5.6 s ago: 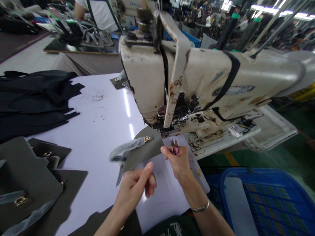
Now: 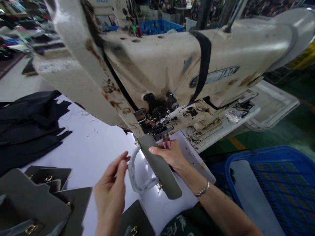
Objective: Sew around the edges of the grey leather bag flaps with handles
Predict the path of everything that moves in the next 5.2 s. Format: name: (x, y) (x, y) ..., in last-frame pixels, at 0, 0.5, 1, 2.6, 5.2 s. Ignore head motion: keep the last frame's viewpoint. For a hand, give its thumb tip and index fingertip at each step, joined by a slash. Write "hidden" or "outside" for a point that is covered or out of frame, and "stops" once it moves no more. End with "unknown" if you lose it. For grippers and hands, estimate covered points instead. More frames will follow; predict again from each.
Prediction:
grey leather bag flap with wrapped handle: (159, 166) (158, 167) (158, 168) (149, 152) (144, 149)
pink thread snips: (166, 141) (168, 145) (172, 144) (168, 135) (163, 138)
left hand: (129, 165)/(127, 158) (157, 154)/(152, 152) (151, 145)/(153, 146) unknown
right hand: (149, 149)/(154, 153) (153, 150)/(154, 150) (158, 149)/(161, 156) (153, 135)/(161, 143) (146, 142)/(151, 144)

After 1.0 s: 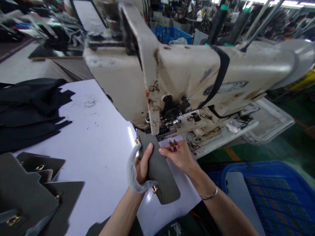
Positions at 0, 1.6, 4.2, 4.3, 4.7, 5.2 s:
grey leather bag flap with wrapped handle: (157, 168) (150, 151) (146, 148) (145, 147) stops
pink thread snips: (174, 146) (171, 137) (166, 139) stops
right hand: (160, 150)/(162, 157) (156, 136)/(162, 144) (150, 141)/(154, 144) (150, 140)/(153, 141) (149, 136)/(152, 135) (149, 137)/(152, 136)

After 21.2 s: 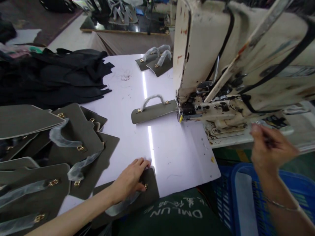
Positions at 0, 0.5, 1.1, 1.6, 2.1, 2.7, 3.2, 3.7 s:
grey leather bag flap with wrapped handle: (125, 197) (154, 150) (164, 127) (163, 105) (164, 101) (164, 94) stops
pink thread snips: (268, 140) (180, 148) (183, 119) (190, 124) (189, 123) stops
left hand: (142, 186)/(149, 170) (150, 133)/(151, 133) (159, 130)/(157, 125) (161, 113)/(155, 109) (161, 107)/(156, 104) (165, 101)/(163, 99) (165, 100)/(161, 95) (165, 100)/(162, 98)
right hand: (256, 128)/(257, 127) (169, 154)/(168, 143) (169, 118)/(169, 119) (178, 123)/(189, 135) (178, 118)/(174, 125) (178, 115)/(174, 124) stops

